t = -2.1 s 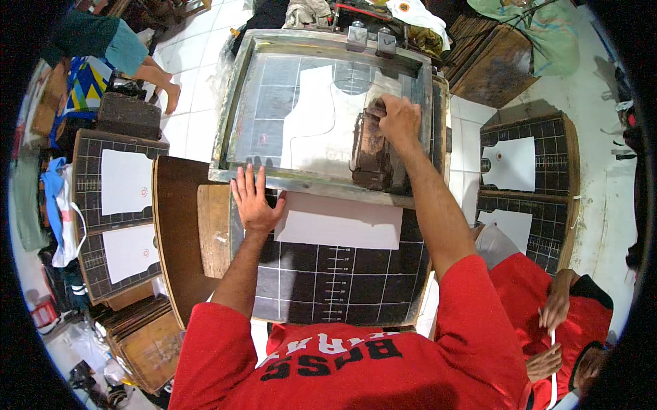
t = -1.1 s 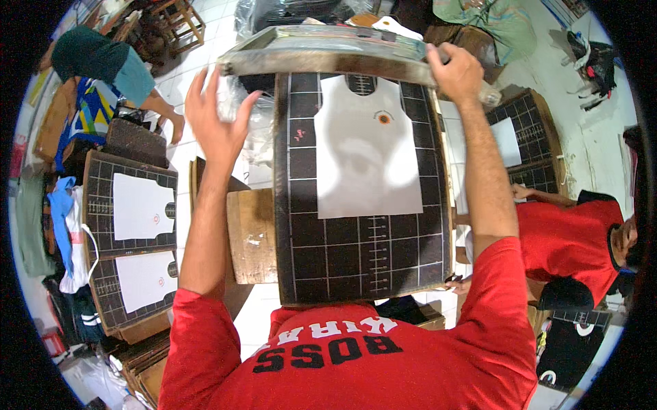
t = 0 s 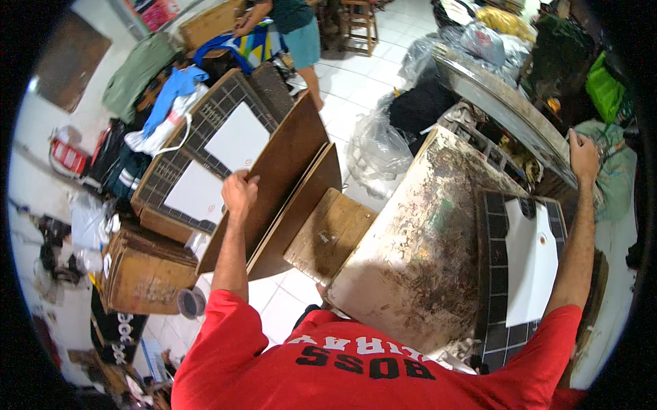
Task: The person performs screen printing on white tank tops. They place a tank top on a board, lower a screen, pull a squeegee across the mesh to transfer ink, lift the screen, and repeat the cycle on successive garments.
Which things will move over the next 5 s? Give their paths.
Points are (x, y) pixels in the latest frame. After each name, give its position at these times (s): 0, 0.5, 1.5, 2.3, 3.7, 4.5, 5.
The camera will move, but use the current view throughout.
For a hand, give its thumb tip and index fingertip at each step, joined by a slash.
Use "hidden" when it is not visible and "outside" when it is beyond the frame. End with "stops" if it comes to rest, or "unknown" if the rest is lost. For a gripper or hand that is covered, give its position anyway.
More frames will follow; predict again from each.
metal-framed printing screen: (505, 111) (504, 103) (506, 117) hidden (457, 188) (456, 191) (482, 168)
brown wooden squeegee: hidden hidden hidden hidden (474, 229) (474, 224) (511, 198)
gridded board with white tank top: (265, 184) (348, 220) (431, 262) (429, 262) (433, 258) stops
left hand: (254, 176)/(247, 172) (323, 297)/(298, 285) (338, 286)/(321, 276) (334, 279)/(318, 262) (393, 227)/(400, 199) (389, 225)/(399, 200) (433, 182)/(430, 154)
right hand: (571, 130)/(576, 139) (565, 115)/(572, 117) (561, 140)/(570, 145) (575, 122)/(579, 136) (487, 216)/(487, 207) (473, 243)/(477, 231) (509, 209)/(517, 216)

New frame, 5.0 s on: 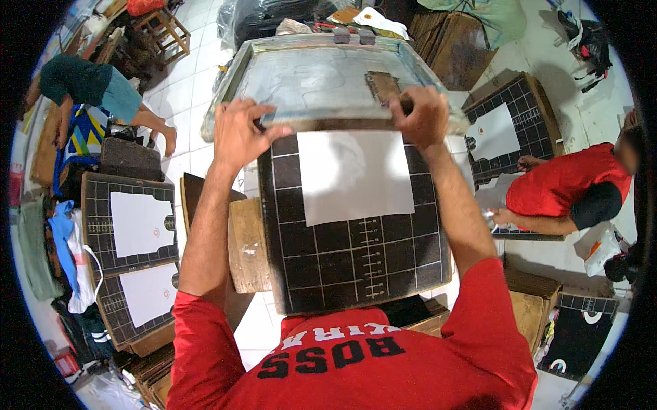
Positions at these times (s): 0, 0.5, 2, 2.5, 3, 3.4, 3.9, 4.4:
metal-framed printing screen: (331, 84) (316, 33) (296, 13) (297, 26) (321, 19) (313, 15) (322, 18) (329, 121)
brown wooden squeegee: (385, 89) hidden hidden hidden hidden hidden hidden (371, 134)
gridded board with white tank top: hidden (202, 259) (223, 222) (262, 210) (357, 207) (354, 205) (355, 200) (344, 202)
left hand: (289, 138)/(269, 113) (192, 253)/(198, 257) (233, 325)/(238, 328) (196, 294)/(202, 302) (290, 295)/(273, 297) (288, 291)/(267, 288) (289, 285)/(262, 278) (227, 171)/(244, 169)
right hand: (390, 101)/(405, 100) (414, 9)/(429, 16) outside outside outside outside outside (364, 158)/(379, 152)

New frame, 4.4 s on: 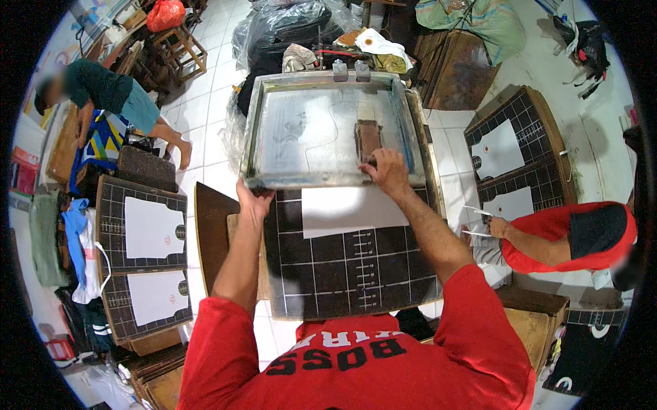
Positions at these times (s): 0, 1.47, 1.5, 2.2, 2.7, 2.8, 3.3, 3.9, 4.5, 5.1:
metal-framed printing screen: (332, 130) (330, 132) (329, 131) (316, 56) (337, 41) (331, 44) (317, 50) (299, 42) (299, 44) (308, 56)
gridded board with white tank top: hidden hidden hidden (217, 259) (214, 257) (211, 255) (198, 251) (217, 220) (316, 215) (339, 214)
left hand: (239, 172)/(255, 174) (296, 196)/(282, 179) (296, 195)/(281, 180) (208, 260)/(213, 266) (203, 269)/(208, 268) (201, 269)/(201, 267) (197, 274)/(190, 272) (253, 330)/(247, 319) (277, 299)/(247, 295) (263, 268)/(253, 277)
right hand: (363, 163)/(376, 156) (367, 176)/(370, 166) (365, 172)/(370, 164) (396, 28)/(419, 25) (412, 16)/(432, 15) (406, 16)/(426, 16) (388, 23)/(410, 22) (370, 8)/(387, 6) (375, 11)/(396, 8) (366, 26)/(386, 15)

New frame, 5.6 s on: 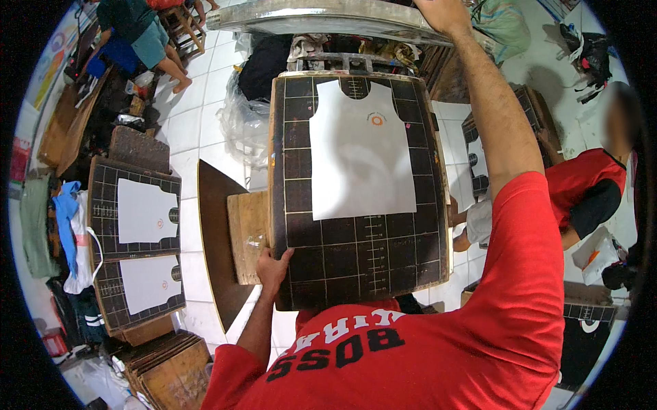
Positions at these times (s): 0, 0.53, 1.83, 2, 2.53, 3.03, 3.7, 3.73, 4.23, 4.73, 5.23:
metal-framed printing screen: (344, 15) (349, 54) (338, 114) (338, 116) (340, 116) (330, 94) (342, 27) (344, 25) (345, 21) (342, 24) (346, 35)
brown wooden squeegee: hidden hidden (378, 137) (377, 134) (376, 135) (387, 111) hidden hidden hidden hidden hidden
gridded board with white tank top: hidden hidden hidden hidden hidden hidden (217, 241) (218, 242) (206, 236) (192, 196) (335, 197)
left hand: (292, 250)/(273, 254) (271, 174)/(254, 170) (304, 186)/(290, 158) (304, 186)/(290, 158) (302, 186)/(290, 158) (312, 150)/(291, 131) (213, 251)/(219, 253) (214, 254)/(220, 255) (205, 253)/(202, 256) (178, 288)/(174, 278) (357, 310)/(364, 293)
right hand: outside/(425, 1) (403, 39)/(417, 40) (386, 108)/(380, 98) (386, 128)/(383, 118) (383, 135)/(382, 125) (386, 124)/(399, 123) (423, 9)/(440, 22) (424, 7)/(441, 20) (421, 6)/(437, 12) (402, 6)/(416, 7) (395, 15)/(408, 14)

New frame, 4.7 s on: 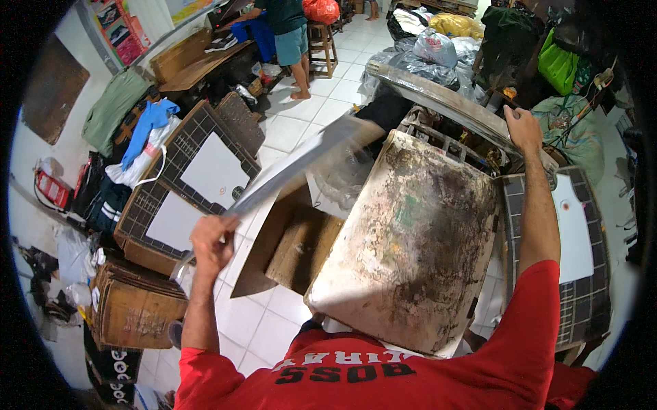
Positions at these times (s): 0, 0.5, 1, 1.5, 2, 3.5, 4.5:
metal-framed printing screen: (457, 108) (456, 117) (454, 114) (453, 108) (451, 123) (414, 187) (434, 154)
brown wooden squeegee: hidden hidden hidden hidden hidden (439, 221) (469, 176)
gridded board with white tank top: (298, 169) (390, 250) (397, 254) (403, 258) (406, 254) (402, 249) (402, 249)
left hand: (229, 230)/(234, 219) (351, 353)/(367, 341) (313, 284)/(293, 280) (319, 284)/(300, 272) (320, 251)/(300, 247) (365, 232)/(363, 205) (387, 163)/(377, 139)
right hand: (505, 108)/(515, 112) (498, 114)/(507, 116) (501, 115)/(515, 113) (503, 106)/(513, 118) (495, 122)/(508, 123) (452, 208)/(453, 199) (471, 182)/(481, 188)

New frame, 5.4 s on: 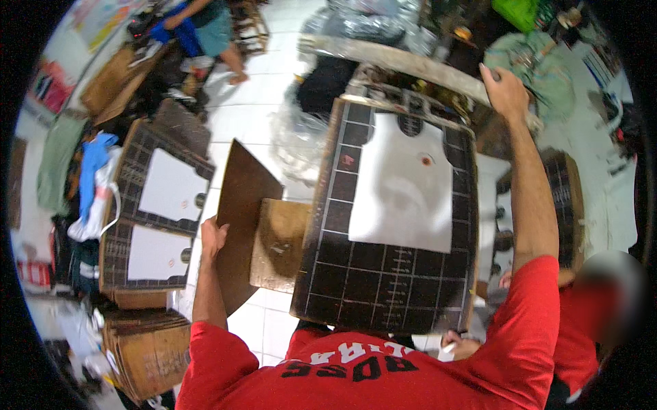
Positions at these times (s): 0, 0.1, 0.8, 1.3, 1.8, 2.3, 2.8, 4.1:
metal-framed printing screen: (406, 64) (411, 68) (408, 78) (409, 70) (410, 70) (407, 61) hidden (388, 153)
gridded board with white tank top: (244, 225) (238, 216) (337, 219) (342, 222) (385, 228) stops
left hand: (226, 226)/(222, 219) (217, 219)/(212, 210) (338, 319)/(356, 303) (254, 274)/(252, 284) (304, 276)/(283, 270) (303, 284)/(282, 278) (301, 282)/(278, 275) (349, 216)/(335, 187)
right hand: (483, 66)/(494, 70) (479, 70)/(489, 73) (459, 73)/(470, 70) (469, 66)/(483, 63) (468, 69)/(483, 63) (475, 46)/(482, 49) (481, 34)/(490, 45) (420, 195)/(417, 188)

